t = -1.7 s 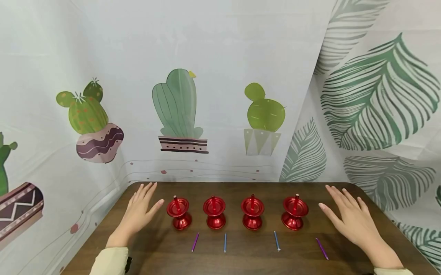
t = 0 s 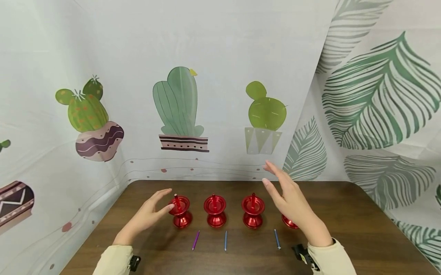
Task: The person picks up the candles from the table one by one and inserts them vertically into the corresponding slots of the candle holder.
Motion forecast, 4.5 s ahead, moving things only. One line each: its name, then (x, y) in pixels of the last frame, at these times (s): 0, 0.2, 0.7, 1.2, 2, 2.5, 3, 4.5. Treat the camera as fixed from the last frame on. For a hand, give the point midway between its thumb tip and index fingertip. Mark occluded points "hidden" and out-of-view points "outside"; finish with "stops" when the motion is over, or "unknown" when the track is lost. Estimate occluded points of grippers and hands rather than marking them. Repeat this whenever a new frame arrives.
right hand: (266, 173) (255, 176) (230, 187) (214, 196) (189, 217) (191, 232) (194, 238) (195, 242)

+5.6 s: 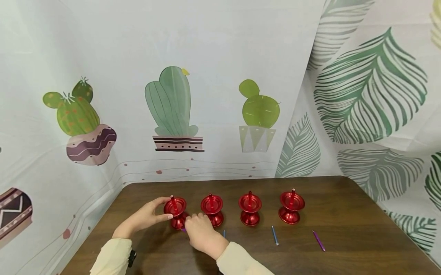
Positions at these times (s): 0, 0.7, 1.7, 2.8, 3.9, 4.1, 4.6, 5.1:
purple candle: (185, 230) (178, 203) (174, 189) (171, 189) stops
left hand: (172, 209) (172, 208) (172, 209) (172, 208) (170, 205) (167, 204) (166, 199) (184, 200)
right hand: (191, 234) (181, 208) (173, 190) (170, 192) (180, 189) (184, 188) (194, 189) (213, 194)

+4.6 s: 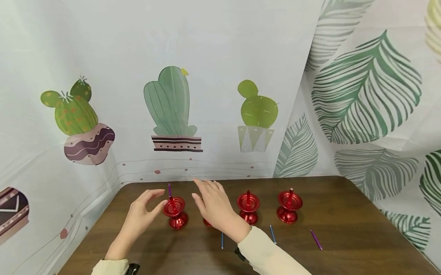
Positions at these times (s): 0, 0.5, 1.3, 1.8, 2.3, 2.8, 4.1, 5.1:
blue candle: (223, 240) (223, 240) (223, 240) (223, 240) (223, 240) (223, 240) (221, 240) (220, 228)
left hand: (165, 199) (183, 199) (204, 200) (208, 201) (210, 204) stops
right hand: (193, 188) (212, 194) (222, 209) (222, 216) (221, 222) (220, 232) (229, 240) (227, 232)

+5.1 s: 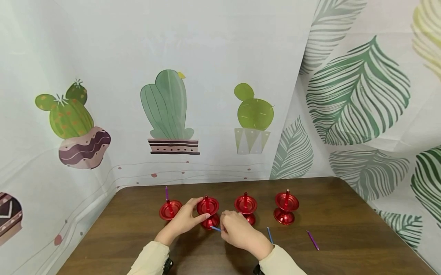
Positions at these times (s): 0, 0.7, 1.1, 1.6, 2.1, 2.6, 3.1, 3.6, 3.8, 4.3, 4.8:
blue candle: (218, 230) (211, 196) (211, 187) (207, 186) (206, 189) stops
right hand: (225, 234) (214, 203) (211, 194) (207, 191) (207, 194) (207, 196) (207, 197) (207, 194) (206, 194) (210, 191) (220, 192)

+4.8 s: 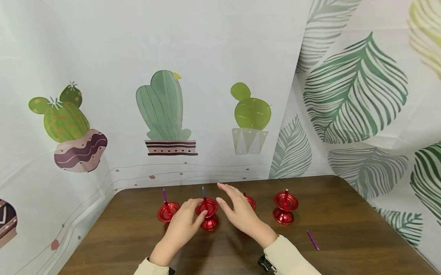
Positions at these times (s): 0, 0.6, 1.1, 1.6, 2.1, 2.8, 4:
left hand: (206, 208) (228, 201) (237, 200) (242, 201) (245, 204) stops
right hand: (218, 193) (238, 194) (257, 199) (263, 207) (263, 216) (265, 225) (268, 246)

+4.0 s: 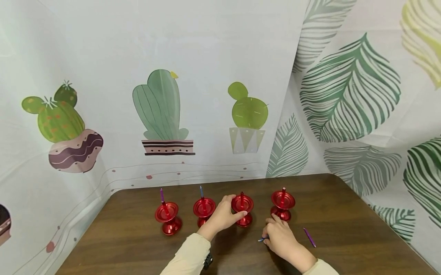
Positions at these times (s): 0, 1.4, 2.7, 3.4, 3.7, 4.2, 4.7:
blue candle: (264, 239) (252, 208) (242, 185) (242, 189) stops
right hand: (265, 244) (256, 213) (242, 186) (243, 189) (242, 190) (245, 193) (254, 195)

